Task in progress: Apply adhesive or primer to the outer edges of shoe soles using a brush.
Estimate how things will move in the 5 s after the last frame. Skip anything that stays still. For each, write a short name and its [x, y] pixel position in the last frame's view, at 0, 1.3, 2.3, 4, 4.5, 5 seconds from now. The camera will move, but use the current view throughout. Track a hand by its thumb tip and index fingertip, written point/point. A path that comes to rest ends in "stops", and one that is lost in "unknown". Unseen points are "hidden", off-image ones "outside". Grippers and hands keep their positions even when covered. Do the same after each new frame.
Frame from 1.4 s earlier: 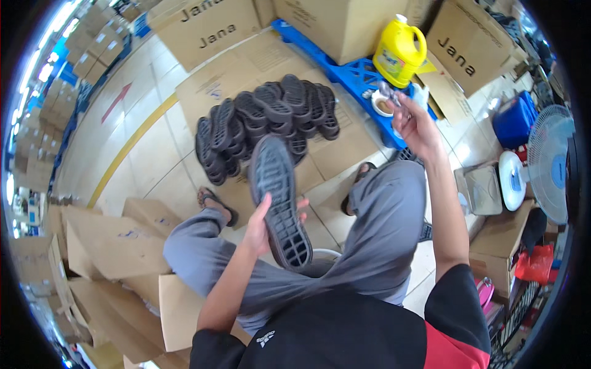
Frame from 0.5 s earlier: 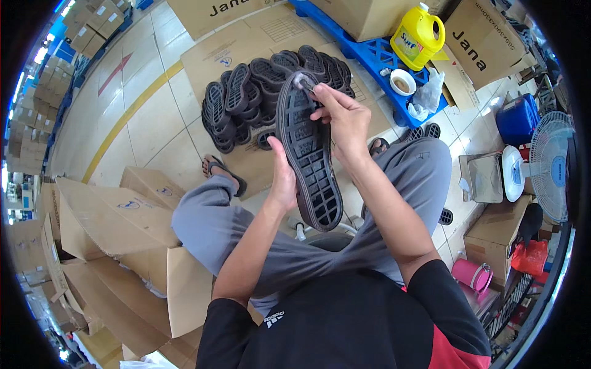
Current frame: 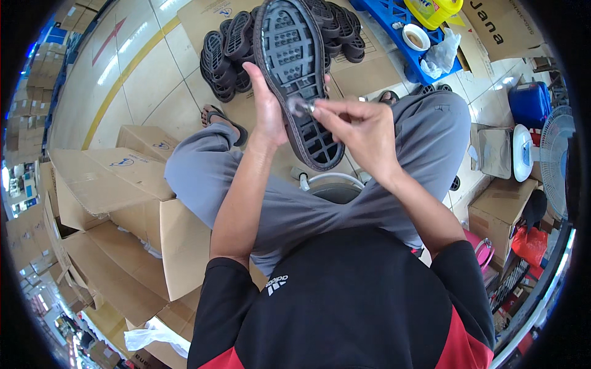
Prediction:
small metal clip swab brush: [303, 107] [334, 66] [291, 86] [475, 69] [418, 161] [414, 159]
left hand: [241, 64]/[314, 59] [250, 66]/[322, 69] [241, 61]/[301, 53] [223, 52]/[220, 49] [236, 76]/[233, 74] [263, 78]/[263, 78]
right hand: [321, 114]/[322, 104] [360, 89]/[346, 72] [323, 100]/[309, 89] [482, 84]/[478, 81] [422, 164]/[418, 165] [417, 162]/[415, 162]

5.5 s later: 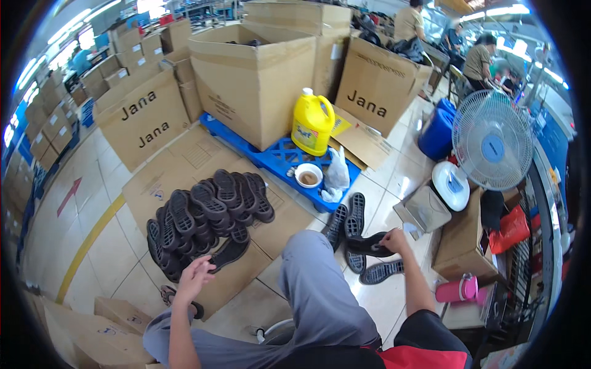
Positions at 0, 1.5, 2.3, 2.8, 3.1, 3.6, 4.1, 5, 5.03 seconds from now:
small metal clip swab brush: [379, 246] [242, 250] [211, 273] [233, 326] [251, 321] [207, 247] [234, 280] [224, 320] [220, 313]
black rubber shoe sole: [368, 244] [229, 299] [225, 295] [205, 287] [204, 290] [224, 303] [215, 292] [203, 288] [204, 287]
left hand: [205, 262]/[208, 256] [204, 279]/[253, 268] [192, 283]/[237, 270] [165, 285]/[212, 263] [164, 281]/[213, 263] [189, 280]/[246, 277] [186, 279]/[232, 269] [164, 279]/[204, 259] [166, 278]/[204, 257]
right hand: [381, 243]/[384, 242] [259, 249]/[256, 250] [224, 270]/[224, 267] [244, 326]/[245, 324] [263, 322]/[263, 320] [234, 263]/[220, 254] [255, 292]/[248, 287] [232, 315]/[230, 311] [228, 309]/[226, 304]

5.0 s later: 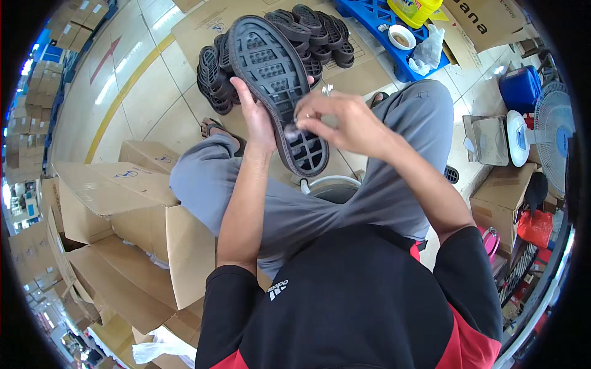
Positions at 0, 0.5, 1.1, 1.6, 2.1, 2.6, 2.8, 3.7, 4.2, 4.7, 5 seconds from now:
small metal clip swab brush: [295, 130] [320, 156] [320, 121] [379, 64] [465, 52] [372, 174] [363, 169] [477, 86] outside [399, 2] [404, 45]
black rubber shoe sole: [280, 95] [283, 98] [299, 113] [281, 66] hidden hidden hidden hidden hidden hidden hidden
black rubber shoe sole: hidden hidden hidden hidden hidden [373, 186] [368, 185] [479, 73] outside [287, 39] [268, 71]
left hand: [228, 79]/[286, 62] [233, 81]/[300, 71] [260, 90]/[312, 91] [251, 41]/[287, 52] [221, 47]/[216, 49] [238, 115]/[227, 98] [239, 131]/[230, 111] [329, 91]/[323, 61] [334, 51]/[325, 19] [246, 47]/[313, 54] [240, 75]/[290, 74]
right hand: [308, 126]/[308, 119] [340, 169]/[337, 160] [333, 134]/[332, 127] [390, 73]/[390, 68] [467, 67]/[458, 62] [381, 172]/[377, 175] [364, 168]/[364, 169] [487, 93]/[486, 90] outside [412, 5]/[408, 7] [408, 45]/[409, 47]

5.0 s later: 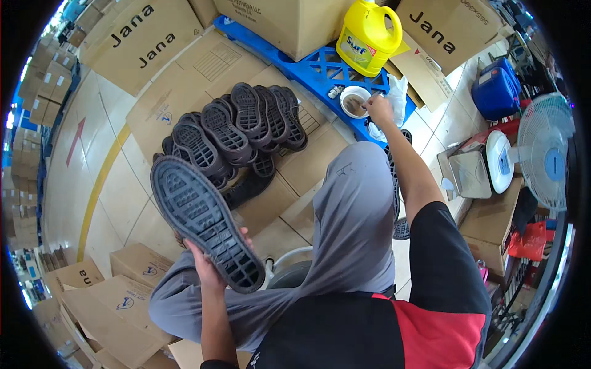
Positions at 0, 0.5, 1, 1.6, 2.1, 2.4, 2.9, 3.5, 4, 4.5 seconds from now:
small metal clip swab brush: [362, 104] [374, 99] [291, 109] [197, 161] [220, 269] [247, 280] [161, 169] [243, 262] [207, 255] [250, 275]
black rubber shoe sole: [209, 224] [215, 211] [234, 210] [236, 224] [195, 227] [193, 225] [220, 222] [196, 219] [202, 220] [204, 215]
left hand: [184, 239]/[230, 221] [188, 222]/[229, 208] [209, 220]/[254, 202] [213, 231]/[257, 215] [171, 235]/[211, 206] [169, 233]/[208, 207] [191, 232]/[237, 214] [172, 233]/[210, 207] [175, 231]/[210, 206] [177, 224]/[213, 200]
right hand: [367, 104]/[368, 105] [376, 95]/[377, 100] [319, 104]/[306, 103] [212, 162]/[214, 159] [234, 268]/[235, 260] [258, 278]/[259, 273] [185, 173]/[181, 172] [263, 269]/[256, 269] [217, 249]/[217, 247] [266, 277]/[263, 274]

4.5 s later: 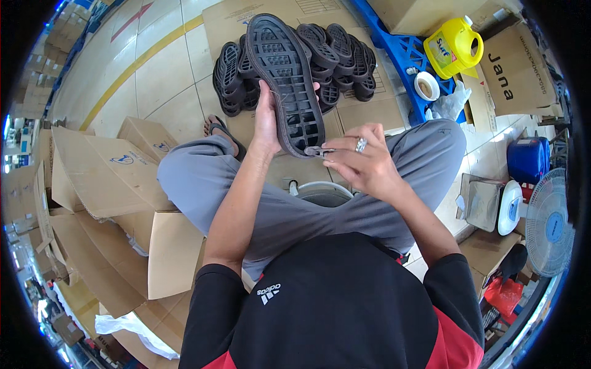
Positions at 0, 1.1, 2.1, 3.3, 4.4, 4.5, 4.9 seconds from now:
small metal clip swab brush: [319, 150] [407, 72] [447, 70] [402, 201] [510, 201] [487, 176] [449, 89]
black rubber shoe sole: [287, 87] [261, 58] [249, 54] stops
black rubber shoe sole: hidden hidden hidden [408, 179] [487, 195] [457, 181] [288, 146]
left hand: [260, 79]/[308, 76] [249, 56]/[258, 59] unknown
right hand: [333, 160]/[334, 153] [418, 73]/[416, 74] [463, 85]/[456, 80] [404, 203]/[401, 202] [522, 201]/[524, 185] [503, 179]/[501, 164] [453, 92]/[451, 95]

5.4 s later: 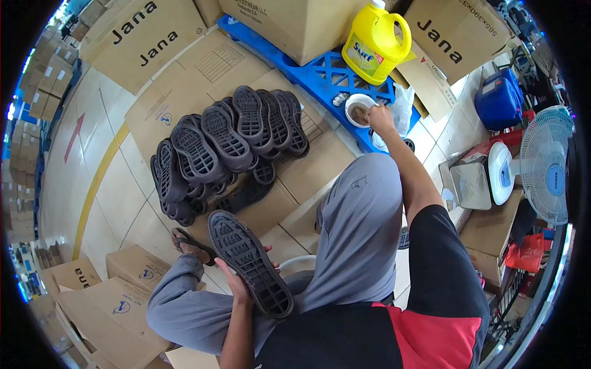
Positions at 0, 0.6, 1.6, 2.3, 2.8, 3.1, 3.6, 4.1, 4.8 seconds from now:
small metal clip swab brush: [363, 113] [389, 96] [207, 241] [270, 318] [204, 256] [213, 239] [268, 294] [261, 325] [275, 323]
black rubber shoe sole: [251, 264] [247, 265] [246, 274] [220, 276] [240, 280] [243, 277] [228, 275] [221, 279] [224, 277]
left hand: [213, 260]/[253, 241] [207, 265]/[252, 241] [209, 279]/[255, 252] [181, 285]/[218, 246] [198, 278]/[250, 254] [202, 276]/[252, 254] [188, 281]/[228, 246] [180, 283]/[217, 250] [181, 282]/[216, 247]
right hand: [367, 116]/[370, 116] [402, 103]/[397, 103] [218, 242]/[220, 239] [282, 317]/[284, 313] [236, 261]/[222, 261] [246, 246]/[228, 248] [294, 300]/[282, 300] [273, 323]/[271, 321] [294, 323]/[289, 322]

